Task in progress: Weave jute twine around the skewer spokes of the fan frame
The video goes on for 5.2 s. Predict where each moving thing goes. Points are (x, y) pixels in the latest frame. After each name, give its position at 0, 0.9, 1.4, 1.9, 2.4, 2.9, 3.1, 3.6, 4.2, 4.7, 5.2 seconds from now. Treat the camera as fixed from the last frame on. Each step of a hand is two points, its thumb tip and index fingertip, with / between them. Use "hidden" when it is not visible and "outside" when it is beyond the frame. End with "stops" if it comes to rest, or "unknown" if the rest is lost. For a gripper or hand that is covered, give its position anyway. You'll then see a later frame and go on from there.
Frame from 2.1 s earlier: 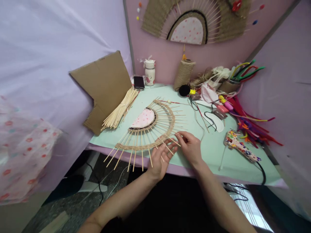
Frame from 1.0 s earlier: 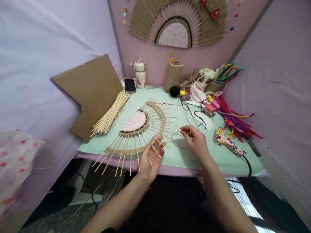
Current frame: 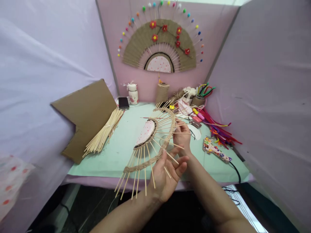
semicircular skewer fan frame: (153, 141) (132, 130) (131, 130) (132, 129) (131, 128) (131, 128) (131, 128) (132, 127) (132, 126) (133, 127) (134, 127)
jute twine strand: (160, 143) (154, 142) (153, 143) (155, 142) (157, 141) (160, 140) (160, 140) (167, 125) (164, 131) stops
left hand: (166, 149)/(176, 146) (135, 148)/(144, 137) (139, 100)/(138, 97) (142, 105)/(141, 101) (142, 107)/(140, 103) (147, 107)/(144, 105) (142, 109)/(142, 105) (142, 109)/(142, 107) (141, 109)/(140, 106) (145, 107)/(147, 103) (149, 107)/(152, 105)
right hand: (174, 125)/(175, 129) (143, 106)/(145, 109) (143, 107)/(146, 109) (143, 108)/(146, 111) (144, 106)/(146, 109) (145, 105)/(148, 109) (146, 106)/(149, 109) (148, 92)/(147, 94) (152, 109)/(154, 113) (153, 110)/(155, 114) (155, 109)/(157, 112)

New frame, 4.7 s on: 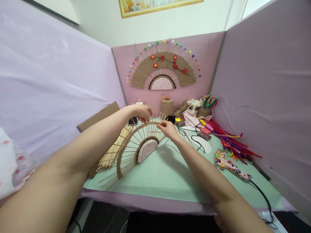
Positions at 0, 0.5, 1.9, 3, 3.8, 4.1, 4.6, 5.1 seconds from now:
semicircular skewer fan frame: (139, 142) (140, 141) (142, 140) (144, 140) (142, 140) (144, 138) (159, 101) (160, 120)
jute twine strand: (170, 146) (171, 145) (175, 147) (178, 145) (177, 144) (176, 143) (183, 123) (190, 130)
left hand: (149, 122)/(151, 119) (152, 122)/(156, 120) (154, 124)/(154, 122) (159, 125)/(162, 122) (159, 124)/(161, 121) (159, 121)/(160, 118) (151, 82)/(155, 80) (152, 106)/(161, 105)
right hand: (157, 125)/(159, 128) (159, 123)/(161, 126) (167, 122)/(167, 123) (169, 118)/(170, 119) (167, 129)/(167, 131) (166, 125)/(167, 128) (181, 97)/(180, 101) (195, 118)/(201, 117)

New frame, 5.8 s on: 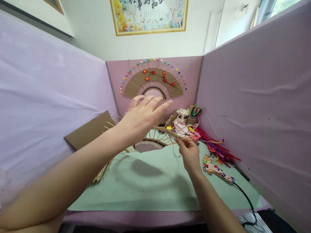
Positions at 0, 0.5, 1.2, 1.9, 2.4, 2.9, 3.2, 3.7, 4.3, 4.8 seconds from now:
semicircular skewer fan frame: (148, 138) (143, 135) (143, 131) (147, 134) (148, 135) (146, 133) (147, 132) (146, 133) stops
jute twine strand: (175, 151) (172, 144) (173, 139) (180, 116) (179, 111) (179, 129) (179, 131) (183, 130) (189, 128) (189, 133)
left hand: (154, 122)/(168, 106) (156, 120)/(162, 118) (156, 116)/(162, 114) (162, 119)/(164, 121) (163, 121)/(166, 123) (160, 118)/(164, 120) (159, 116)/(166, 118) (155, 117)/(168, 121) (157, 120)/(168, 125) (155, 119)/(165, 125)
right hand: (177, 138)/(178, 140) (171, 131)/(172, 132) (175, 133)/(184, 129) (189, 108)/(188, 108) (190, 106)/(189, 106) (183, 127)/(183, 130) (181, 131)/(182, 134) (187, 128)/(189, 129) (197, 126)/(196, 128) (194, 128)/(194, 130)

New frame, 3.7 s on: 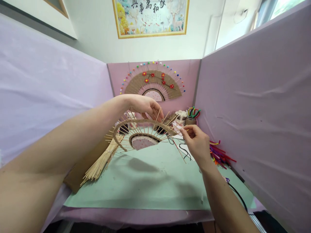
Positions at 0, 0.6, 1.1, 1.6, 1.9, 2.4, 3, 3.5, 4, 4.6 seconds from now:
semicircular skewer fan frame: (142, 133) (144, 135) (143, 135) (142, 135) (143, 135) (141, 134) (146, 134) (153, 138) (148, 133) (141, 128)
jute twine strand: (178, 131) (183, 129) (183, 133) (182, 137) (183, 136) (175, 147) (172, 141) (175, 151) (177, 156) (171, 157)
left hand: (151, 118)/(164, 121) (152, 120)/(163, 126) (151, 120)/(161, 125) (150, 120)/(160, 126) (150, 121)/(160, 126) (152, 119)/(161, 124) (162, 113)/(170, 109) (160, 161)/(169, 158) (158, 145)/(162, 141) (162, 145)/(161, 136)
right hand: (182, 129)/(184, 130) (190, 126)/(190, 128) (188, 129)/(188, 131) (188, 137)/(187, 137) (190, 136)/(190, 137) (174, 139)/(175, 141) (176, 140)/(177, 149) (182, 145)/(181, 154) (178, 151)/(176, 160) (169, 150)/(166, 158)

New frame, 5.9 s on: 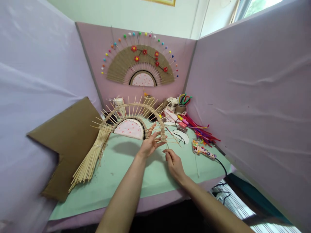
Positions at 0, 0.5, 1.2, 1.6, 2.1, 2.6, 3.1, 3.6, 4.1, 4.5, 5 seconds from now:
semicircular skewer fan frame: (132, 118) (130, 116) (131, 116) (133, 117) (138, 119) (141, 119) (144, 120) (144, 121) (146, 119) (151, 121) (153, 120)
jute twine strand: (167, 146) (167, 146) (171, 144) (173, 141) (174, 144) (172, 141) (173, 141) (176, 142) (180, 143) (177, 140) (179, 138)
left hand: (158, 133)/(155, 123) (157, 133)/(155, 123) (160, 134)/(157, 124) (162, 134)/(157, 123) (159, 133)/(156, 123) (162, 135)/(159, 125) (164, 138)/(164, 128) (162, 138)/(161, 128) (165, 140)/(165, 131) (167, 142)/(169, 133) (169, 144)/(171, 134)
right hand: (167, 153)/(163, 153) (166, 154)/(162, 153) (174, 146)/(172, 146) (178, 140)/(178, 141) (180, 144)/(181, 143) (174, 140)/(173, 141) (174, 139)/(176, 144) (182, 142)/(182, 143) (186, 140)/(187, 141) (175, 138)/(176, 140) (177, 138)/(177, 139)

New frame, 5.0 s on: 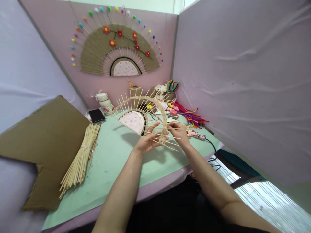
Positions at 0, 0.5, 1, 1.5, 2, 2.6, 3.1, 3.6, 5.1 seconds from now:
semicircular skewer fan frame: (139, 111) (136, 112) (132, 109) (133, 108) (132, 111) (115, 112) (111, 122) (115, 123) (119, 128)
jute twine strand: (168, 126) (172, 124) (167, 125) (165, 123) (159, 118) (142, 124) (146, 103) (139, 99) (127, 120)
left hand: (158, 134)/(160, 123) (156, 132)/(156, 121) (152, 132)/(153, 123) (150, 134)/(152, 123) (148, 132)/(150, 123) (130, 138)/(131, 126) (124, 148)/(126, 136) (128, 146)/(130, 136) (126, 155)/(131, 150)
right hand: (166, 126)/(166, 127) (179, 121)/(179, 121) (172, 122)/(174, 122) (167, 123)/(170, 121) (157, 119)/(159, 117) (140, 125)/(142, 126) (142, 89)/(143, 91) (130, 80)/(131, 85) (128, 113)/(126, 106)

